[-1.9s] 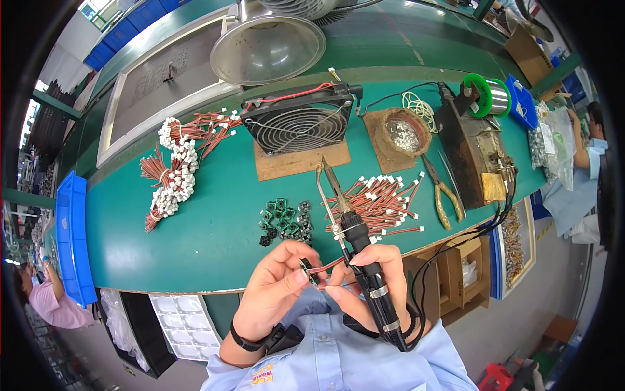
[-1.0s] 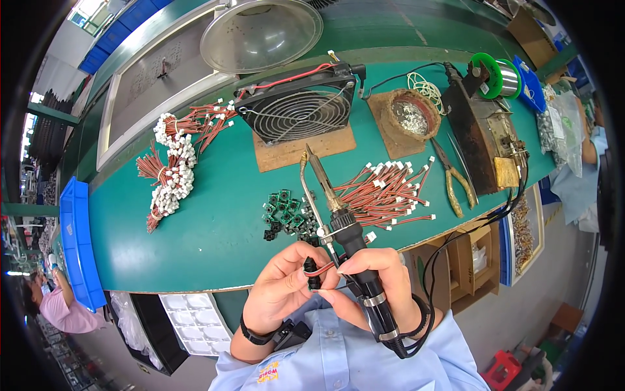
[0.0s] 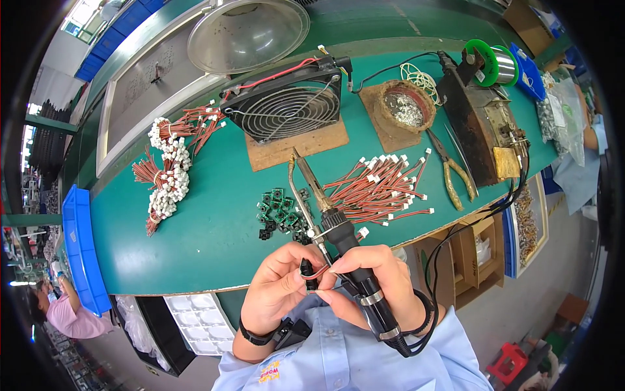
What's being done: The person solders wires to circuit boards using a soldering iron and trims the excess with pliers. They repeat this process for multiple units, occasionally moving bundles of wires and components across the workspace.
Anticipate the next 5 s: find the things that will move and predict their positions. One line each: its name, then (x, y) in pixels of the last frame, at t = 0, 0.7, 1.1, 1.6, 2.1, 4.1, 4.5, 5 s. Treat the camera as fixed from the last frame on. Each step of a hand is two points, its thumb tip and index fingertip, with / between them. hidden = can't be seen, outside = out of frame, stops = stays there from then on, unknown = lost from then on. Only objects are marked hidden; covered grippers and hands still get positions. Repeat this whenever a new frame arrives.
black soldering iron: (347, 244) (347, 242) (348, 242) (397, 226) (369, 287) (370, 288) (373, 291) (444, 189)
small green circuit board with red wires: (310, 275) (311, 275) (309, 275) (290, 251) (278, 233) (278, 236) (277, 237) (264, 245)
left hand: (297, 273)/(316, 264) (298, 276)/(315, 265) (299, 276)/(308, 265) (291, 248)/(291, 245) (286, 233)/(277, 233) (287, 238)/(278, 236) (285, 239)/(276, 237) (266, 242)/(271, 241)
right hand: (325, 292)/(338, 261) (321, 293)/(342, 259) (321, 291)/(341, 257) (350, 269)/(384, 225) (364, 310)/(368, 291) (364, 310)/(370, 291) (367, 314)/(373, 294) (424, 197)/(450, 171)

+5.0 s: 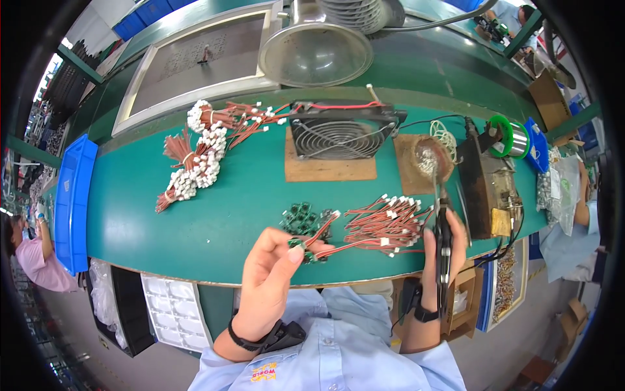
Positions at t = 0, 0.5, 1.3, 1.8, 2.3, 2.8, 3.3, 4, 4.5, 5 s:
black soldering iron: (442, 235) (427, 288) (428, 242) (374, 276) (324, 231) (376, 254) (376, 265) (379, 270) (382, 265) (385, 267)
small green circuit board with red wires: (305, 250) (282, 257) (167, 86) (224, 38) stops
yellow-handled pliers: (455, 211) (455, 211) (455, 211) (455, 211) (455, 211) (455, 211) (447, 216) (450, 217) (458, 277) (431, 282)
left hand: (295, 249)/(298, 249) (283, 256)/(284, 250) (164, 84)/(172, 84) (339, 324)/(347, 290) (330, 263)/(331, 225) (390, 283)/(374, 234) (377, 297)/(378, 265) (373, 304)/(374, 278) (373, 302)/(385, 282) (375, 304)/(387, 287)
right hand: (424, 239)/(450, 221) (402, 318)/(437, 297) (408, 245)/(430, 232) (358, 283)/(390, 269) (353, 370)/(338, 353) (343, 347)/(332, 350) (438, 238)/(451, 233) (447, 231)/(455, 227) (443, 283)/(456, 290) (419, 288)/(442, 292)

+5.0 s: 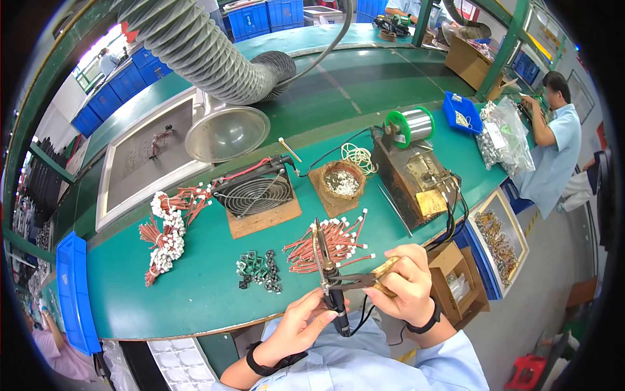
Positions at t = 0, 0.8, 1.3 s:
black soldering iron: (331, 281) (335, 285) (318, 281)
yellow-handled pliers: (371, 280) (365, 282) (387, 245)
left hand: (333, 314)/(340, 297) (334, 316)/(344, 295) (322, 308)/(332, 289)
right hand: (365, 288)/(388, 285) (359, 287)/(385, 285) (372, 263)/(388, 262)

